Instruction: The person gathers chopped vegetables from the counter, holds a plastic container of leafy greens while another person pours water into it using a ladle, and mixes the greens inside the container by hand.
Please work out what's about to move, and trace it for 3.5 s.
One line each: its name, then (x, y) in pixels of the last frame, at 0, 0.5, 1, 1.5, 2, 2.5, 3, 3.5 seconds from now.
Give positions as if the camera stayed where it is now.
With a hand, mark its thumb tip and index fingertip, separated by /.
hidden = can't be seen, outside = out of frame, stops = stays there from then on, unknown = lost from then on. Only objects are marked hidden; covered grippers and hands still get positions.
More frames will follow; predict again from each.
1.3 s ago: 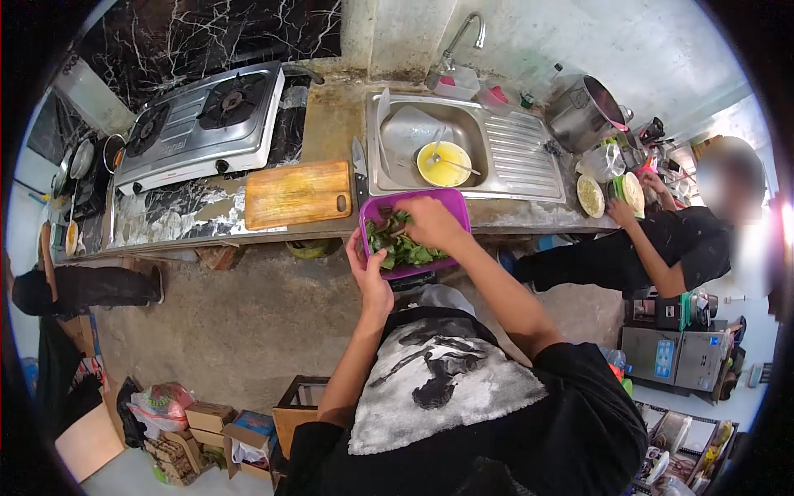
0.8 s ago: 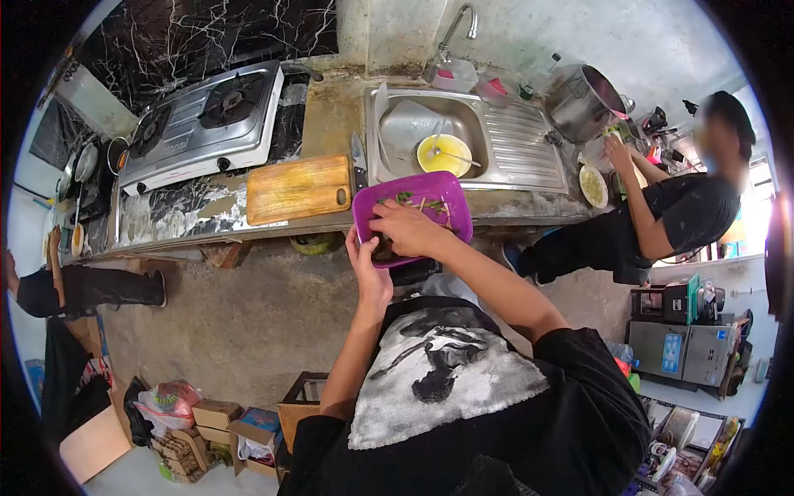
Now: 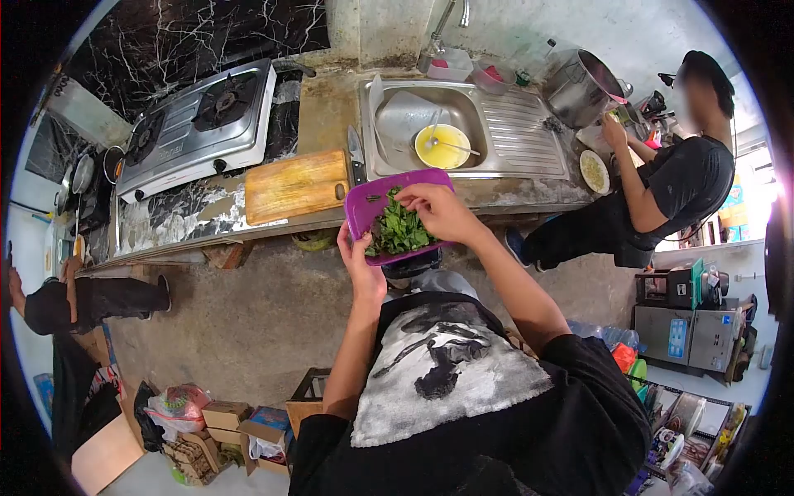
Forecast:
purple plastic container: (401, 217) (399, 221) (415, 222) (447, 206) (458, 196) (458, 188) (421, 214) (366, 241)
chopped leafy greens: (398, 229) (388, 236) (406, 235) (446, 218) (463, 202) (461, 195) (425, 221) (365, 250)
left hand: (366, 236)/(352, 220) (365, 239)/(349, 227) (382, 241)/(365, 228) (418, 226)/(397, 215) (437, 223)/(415, 212) (544, 206)/(532, 195) (598, 327)/(601, 327) (338, 384)/(365, 376)
right hand: (417, 206)/(400, 197) (395, 223)/(376, 209) (413, 208)/(399, 200) (466, 191)/(454, 174) (498, 181)/(500, 193) (498, 186)/(497, 191) (462, 214)/(467, 221) (410, 250)/(409, 257)

